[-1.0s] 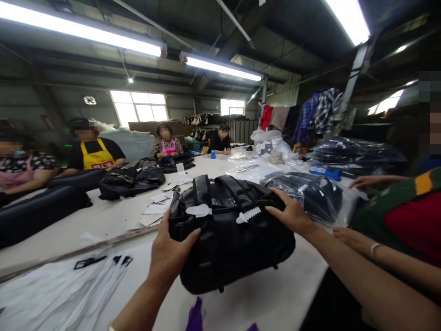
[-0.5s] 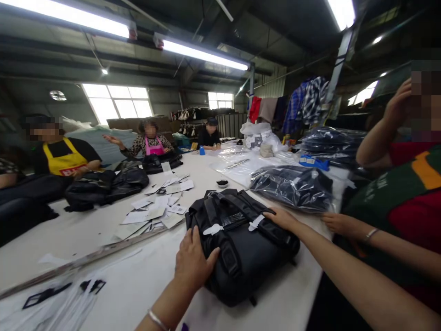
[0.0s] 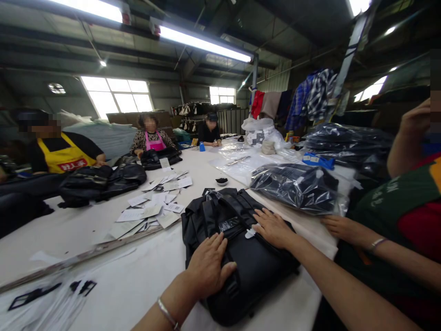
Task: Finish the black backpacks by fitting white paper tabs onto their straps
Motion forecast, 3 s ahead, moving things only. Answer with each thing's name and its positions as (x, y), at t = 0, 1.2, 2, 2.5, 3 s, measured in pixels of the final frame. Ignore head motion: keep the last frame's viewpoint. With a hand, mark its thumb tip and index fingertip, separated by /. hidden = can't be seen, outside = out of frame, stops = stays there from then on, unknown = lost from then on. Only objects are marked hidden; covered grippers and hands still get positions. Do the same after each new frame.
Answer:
black backpack with white tabs: (238, 250) (231, 228) (244, 233) stops
left hand: (236, 266)/(229, 240) outside outside unknown
right hand: (254, 226)/(253, 216) (209, 264)/(205, 242) outside outside outside

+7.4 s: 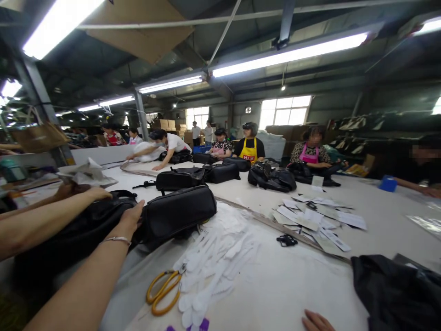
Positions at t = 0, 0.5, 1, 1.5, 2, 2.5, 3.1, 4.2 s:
black backpack with buckled flap: hidden (186, 208) (209, 164) (297, 153) (287, 299) (286, 298) (286, 305) (280, 309)

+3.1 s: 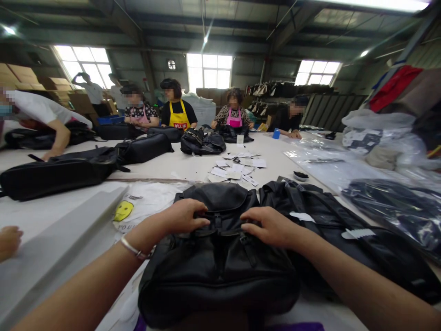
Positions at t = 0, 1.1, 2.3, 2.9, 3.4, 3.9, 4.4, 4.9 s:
black backpack with buckled flap: (219, 253) (218, 252) (214, 222) (215, 231) (215, 239) (217, 258) (213, 259) (216, 247)
right hand: (243, 228)/(238, 221) (237, 201)/(240, 200) (215, 202)/(214, 189) unknown

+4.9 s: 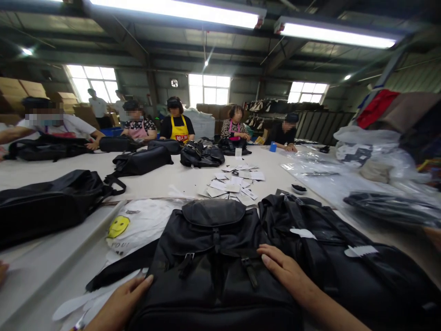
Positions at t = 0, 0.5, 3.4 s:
black backpack with buckled flap: (216, 268) (217, 281) (123, 242)
left hand: (154, 273)/(158, 282) (167, 262)/(168, 271) (189, 174)/(178, 169)
right hand: (263, 258)/(256, 253) (266, 264)/(262, 253) (234, 245)/(224, 238)

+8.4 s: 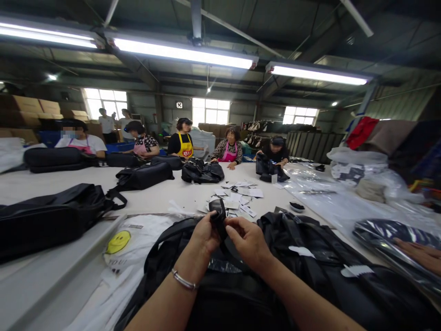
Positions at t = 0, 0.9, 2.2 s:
right hand: (229, 229)/(226, 226) (231, 230)/(230, 233) (230, 234)/(233, 242)

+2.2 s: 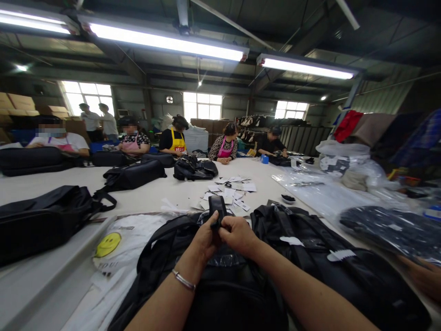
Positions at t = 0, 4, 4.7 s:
black backpack with buckled flap: (210, 280) (222, 293) (208, 291)
left hand: (220, 214)/(226, 222) (220, 184)/(220, 186) (251, 251)/(255, 253)
right hand: (222, 229)/(226, 237) (239, 242)/(236, 239) (237, 249)/(232, 221)

